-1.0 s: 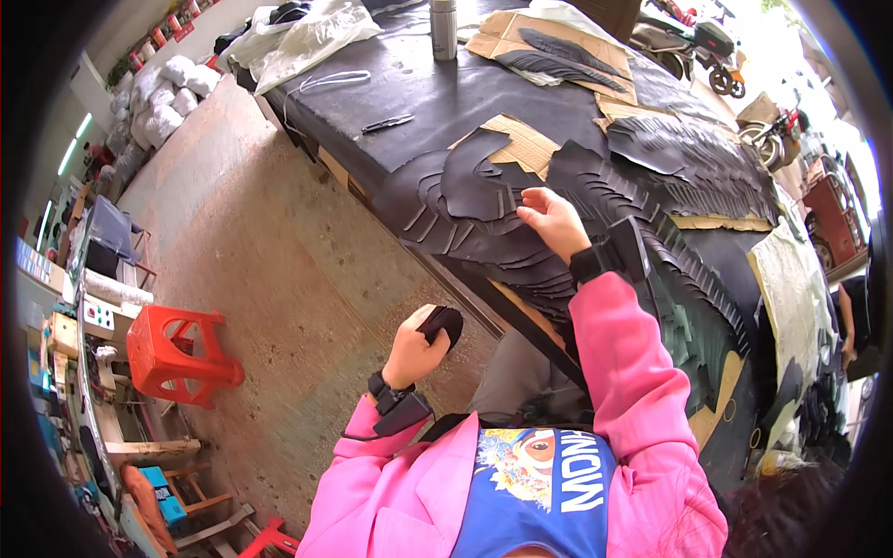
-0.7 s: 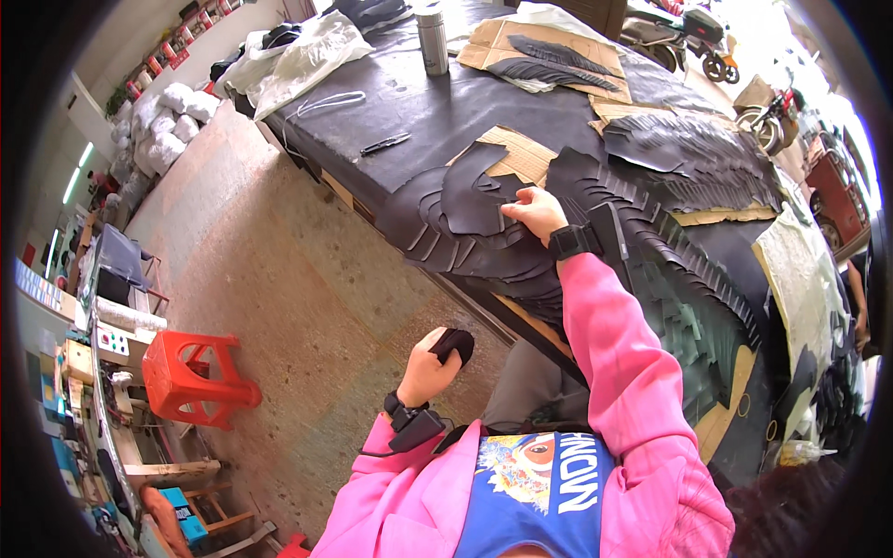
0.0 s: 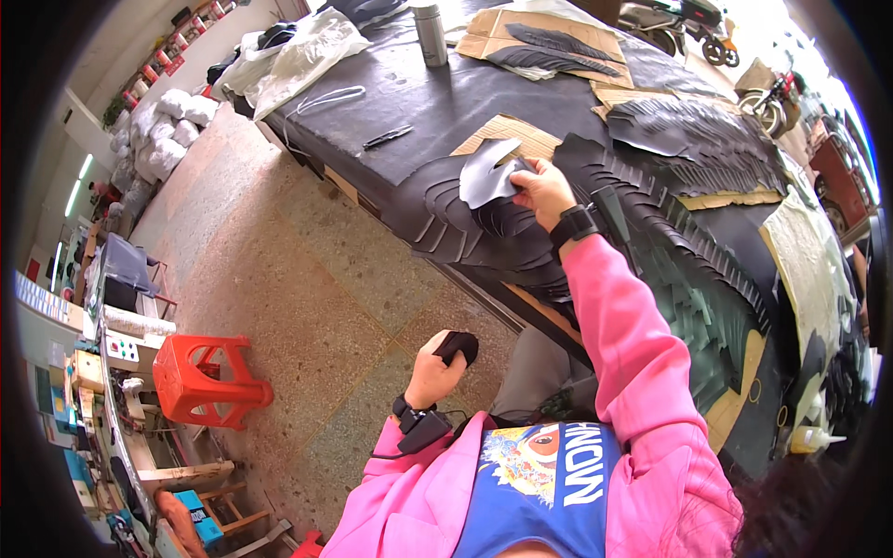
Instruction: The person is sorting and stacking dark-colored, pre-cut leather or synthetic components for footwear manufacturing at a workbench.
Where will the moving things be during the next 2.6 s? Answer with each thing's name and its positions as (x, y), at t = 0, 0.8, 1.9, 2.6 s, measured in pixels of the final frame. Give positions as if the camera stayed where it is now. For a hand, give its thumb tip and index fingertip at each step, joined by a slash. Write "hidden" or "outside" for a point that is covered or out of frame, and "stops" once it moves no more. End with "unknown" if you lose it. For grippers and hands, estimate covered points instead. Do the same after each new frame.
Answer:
stack of dark leather pieces: (459, 347) (558, 355) (614, 411) (623, 415)
curved dark leather piece: (488, 173) (651, 373) (701, 387) (674, 362)
left hand: (459, 356)/(468, 342) (560, 367)/(574, 350) (613, 409)/(631, 396) (604, 412)/(625, 398)
right hand: (509, 174)/(514, 160) (644, 356)/(649, 338) (711, 361)/(713, 350) (657, 339)/(654, 324)

